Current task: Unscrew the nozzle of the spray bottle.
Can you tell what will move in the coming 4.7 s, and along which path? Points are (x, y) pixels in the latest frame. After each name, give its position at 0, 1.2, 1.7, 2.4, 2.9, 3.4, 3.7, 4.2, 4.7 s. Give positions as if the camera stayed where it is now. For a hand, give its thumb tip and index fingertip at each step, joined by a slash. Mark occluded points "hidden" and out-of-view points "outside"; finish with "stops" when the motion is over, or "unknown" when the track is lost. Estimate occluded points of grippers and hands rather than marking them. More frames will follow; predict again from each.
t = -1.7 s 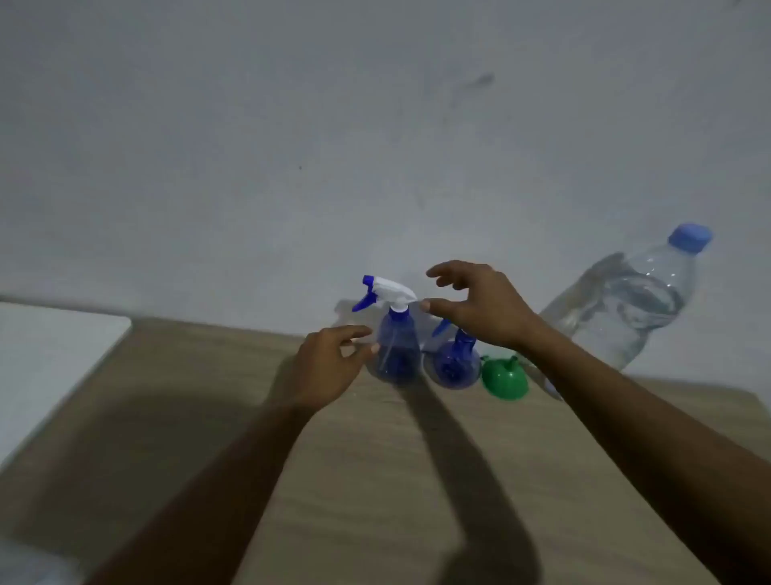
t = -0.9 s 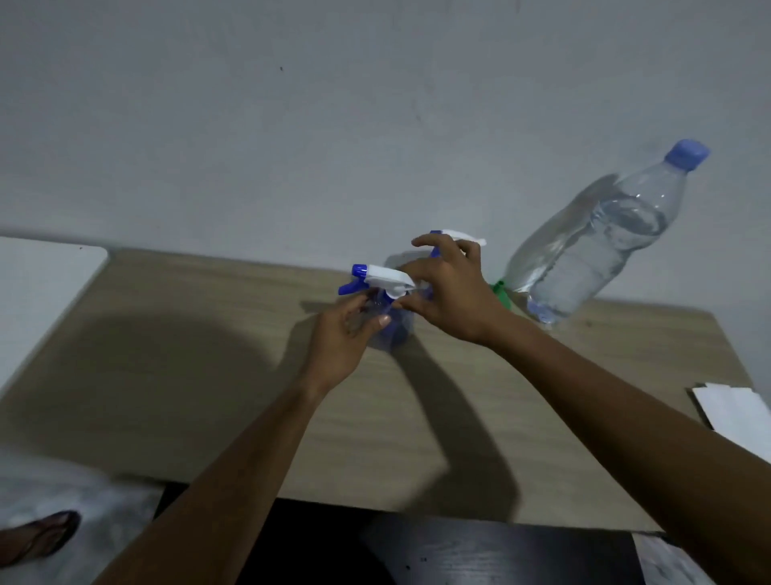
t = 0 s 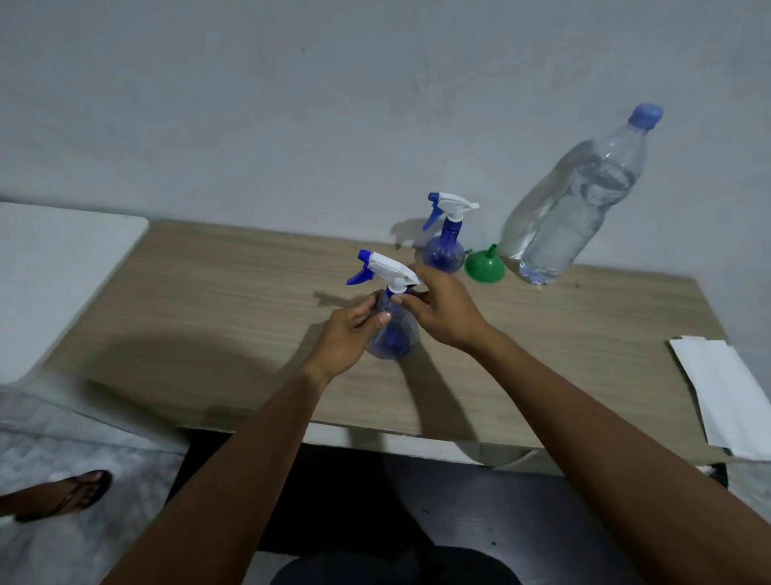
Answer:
translucent blue conical spray bottle: (393, 333) (404, 344) stops
white and blue spray nozzle: (388, 269) (404, 283) (403, 283) (405, 286) (405, 291) (408, 288) (409, 291) (408, 286) (405, 284)
left hand: (386, 317)/(383, 293) (390, 332)/(393, 313) (390, 333)/(388, 307) (392, 335)/(391, 310) (391, 336)/(391, 311) (392, 337)/(391, 310) (396, 336)/(392, 306) (391, 339)/(395, 310) (389, 337)/(386, 308)
right hand: (394, 298)/(395, 284) (395, 310)/(410, 305) (410, 308)/(405, 303) (413, 311)/(407, 305) (402, 316)/(406, 302) (406, 316)/(405, 297) (407, 319)/(405, 298) (415, 314)/(403, 296) (408, 313)/(402, 299)

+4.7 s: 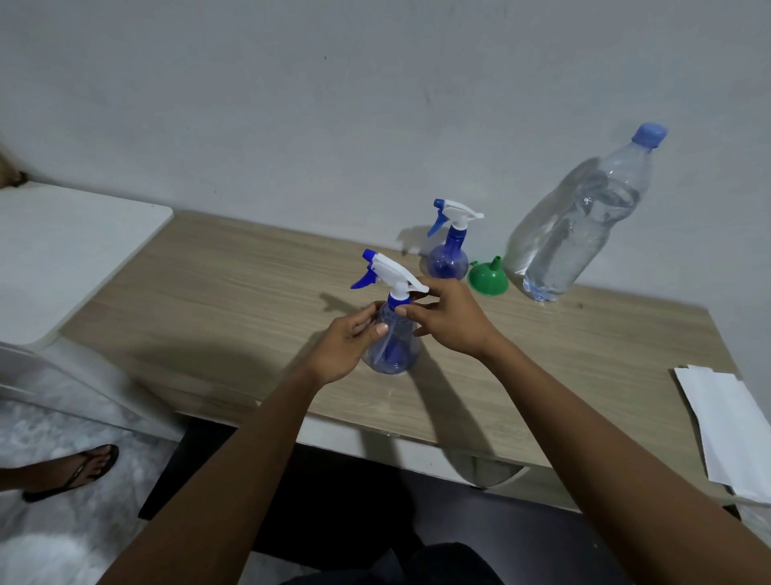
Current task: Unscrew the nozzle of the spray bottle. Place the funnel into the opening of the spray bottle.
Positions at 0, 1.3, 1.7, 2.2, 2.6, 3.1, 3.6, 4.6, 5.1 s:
translucent blue conical spray bottle: (393, 344) (398, 334) stops
white and blue spray nozzle: (393, 274) (416, 293) stops
green plastic funnel: (489, 277) (489, 277) (489, 277) (483, 274) (483, 277) (463, 266) (455, 265) (419, 268) (415, 276)
left hand: (380, 332)/(381, 305) (403, 328)/(409, 293) (404, 332)/(406, 300) (404, 332)/(409, 301) (403, 334)/(410, 297) (409, 331)/(411, 293) (408, 325)/(409, 294) (408, 325)/(408, 301) (412, 321)/(412, 300)
right hand: (399, 309)/(395, 295) (426, 311)/(426, 295) (420, 313)/(427, 306) (485, 268)/(496, 260) (491, 273)/(501, 275) (468, 293)/(482, 294) (454, 294)/(452, 283) (415, 305)/(412, 287) (418, 308)/(414, 291)

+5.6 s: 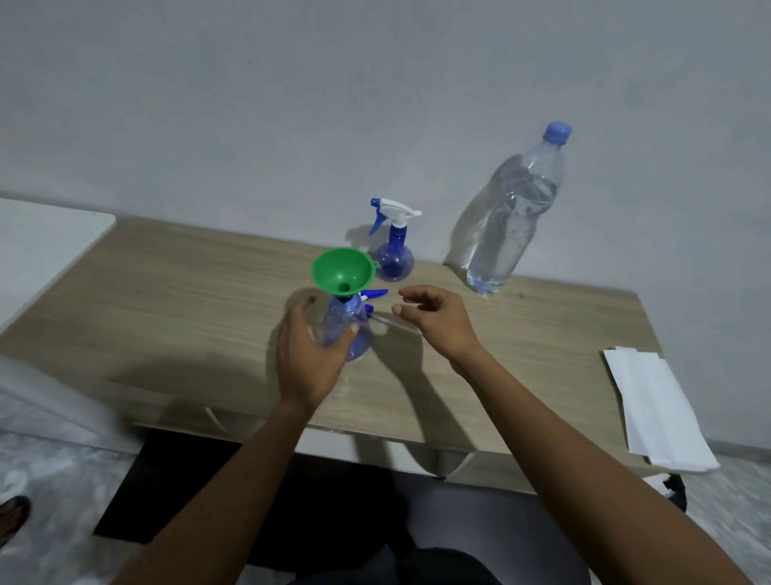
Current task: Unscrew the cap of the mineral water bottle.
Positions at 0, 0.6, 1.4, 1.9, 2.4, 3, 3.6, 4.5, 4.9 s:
large clear water bottle: (517, 213) (516, 217) (514, 312) (460, 306) stops
light blue bottle cap: (557, 133) (559, 133) (572, 211) (512, 216) (511, 214) (506, 212) (513, 212) (520, 214) (559, 187)
left hand: (353, 327)/(314, 304) (535, 226)/(517, 203) (557, 281)/(546, 232) (492, 286)/(482, 228) (502, 280)/(480, 233) (497, 280)/(469, 231) (492, 282)/(467, 226) (506, 282)/(476, 225) (497, 284)/(470, 227)
right hand: (392, 309)/(398, 294) (549, 140)/(561, 118) (548, 225)/(568, 216) (489, 227)/(503, 218) (485, 226)/(498, 220) (473, 220)/(499, 218) (483, 220)/(498, 219) (484, 224)/(502, 208) (541, 193)/(532, 180)

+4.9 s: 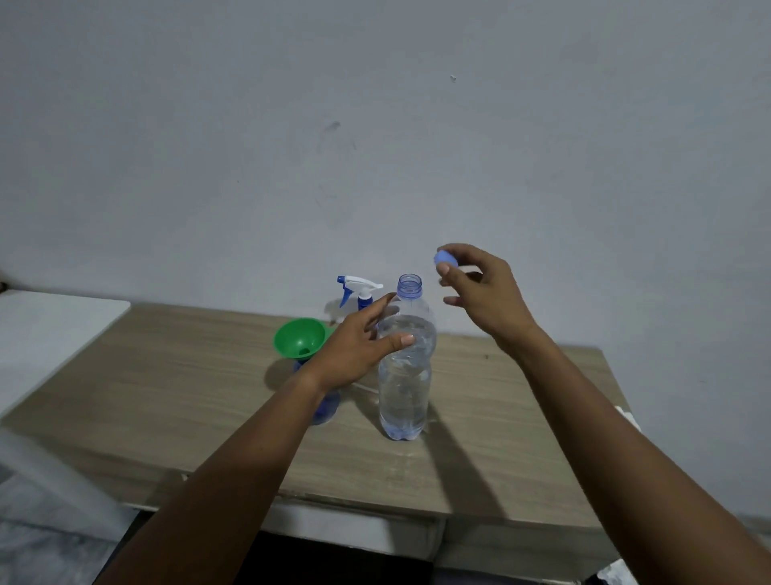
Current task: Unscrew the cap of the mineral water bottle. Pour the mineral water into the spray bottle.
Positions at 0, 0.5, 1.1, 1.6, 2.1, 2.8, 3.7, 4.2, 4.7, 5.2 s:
translucent blue conical spray bottle: (323, 404) (323, 404) (323, 404) (323, 404) (304, 391) stops
large clear water bottle: (406, 363) (406, 361) (404, 359) (386, 365) (370, 363) (386, 405) (403, 397) (408, 394) (416, 397) (417, 397)
light blue bottle cap: (446, 259) (446, 434) stops
left hand: (415, 339)/(399, 294) (409, 342)/(396, 299) (400, 346)/(383, 297) (306, 397)/(281, 386) (315, 381)/(306, 362) stops
right hand: (440, 264)/(438, 254) (443, 440)/(443, 436) (387, 372)/(421, 311) (363, 376)/(398, 324) (350, 366)/(385, 321) (355, 395)/(350, 349) (365, 387)/(352, 350) (365, 387)/(352, 357) (370, 389)/(354, 361) (371, 390)/(354, 361)

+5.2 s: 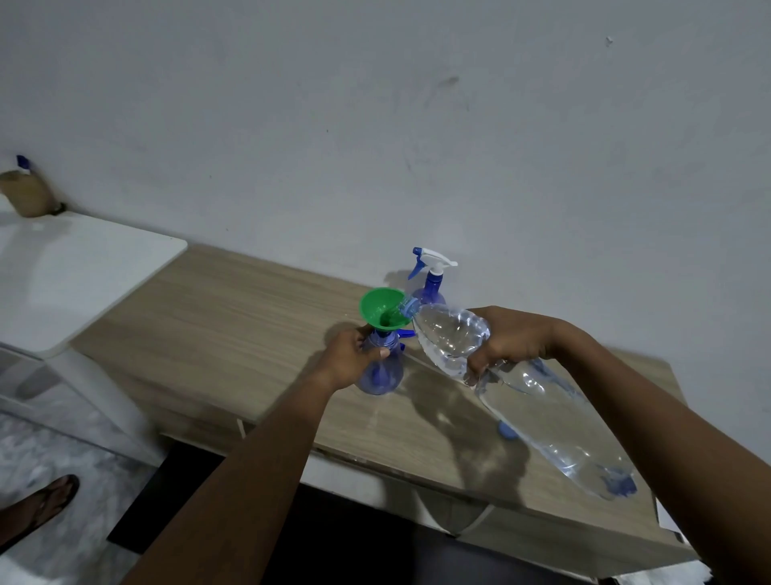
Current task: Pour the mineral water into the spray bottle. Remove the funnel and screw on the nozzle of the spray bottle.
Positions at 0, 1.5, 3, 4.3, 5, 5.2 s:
translucent blue conical spray bottle: (382, 367) (383, 367) (377, 400) (338, 345) stops
green plastic funnel: (385, 309) (385, 309) (383, 343) (377, 367) (378, 381) (378, 381)
large clear water bottle: (519, 391) (499, 380) (488, 329) stops
left hand: (385, 353)/(382, 336) (384, 355)/(382, 338) (369, 392)/(380, 371) (340, 340)/(342, 315) stops
right hand: (468, 375)/(448, 342) (467, 368)/(454, 324) (375, 380)/(406, 322) (373, 373)/(390, 350) (386, 345)/(393, 337) (385, 338)/(393, 331)

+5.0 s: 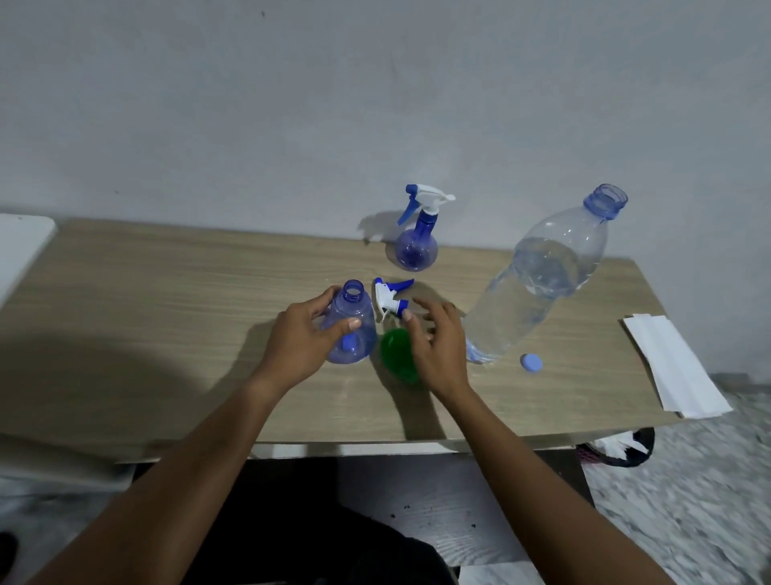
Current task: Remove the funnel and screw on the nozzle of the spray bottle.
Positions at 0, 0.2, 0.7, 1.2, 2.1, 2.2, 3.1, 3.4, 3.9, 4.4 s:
white and blue spray nozzle: (387, 297) (384, 296) (383, 249) (422, 109) (347, 258) (349, 256) (353, 258) (361, 256) (356, 256) (362, 260)
right hand: (408, 315)/(412, 302) (393, 302)/(396, 290) (392, 274)/(391, 261) (429, 163)/(419, 143) (352, 297)/(346, 277) (353, 296)/(346, 276) (352, 297)/(357, 284) (335, 295)/(358, 285) (369, 298)/(351, 284) (347, 301)/(360, 284)

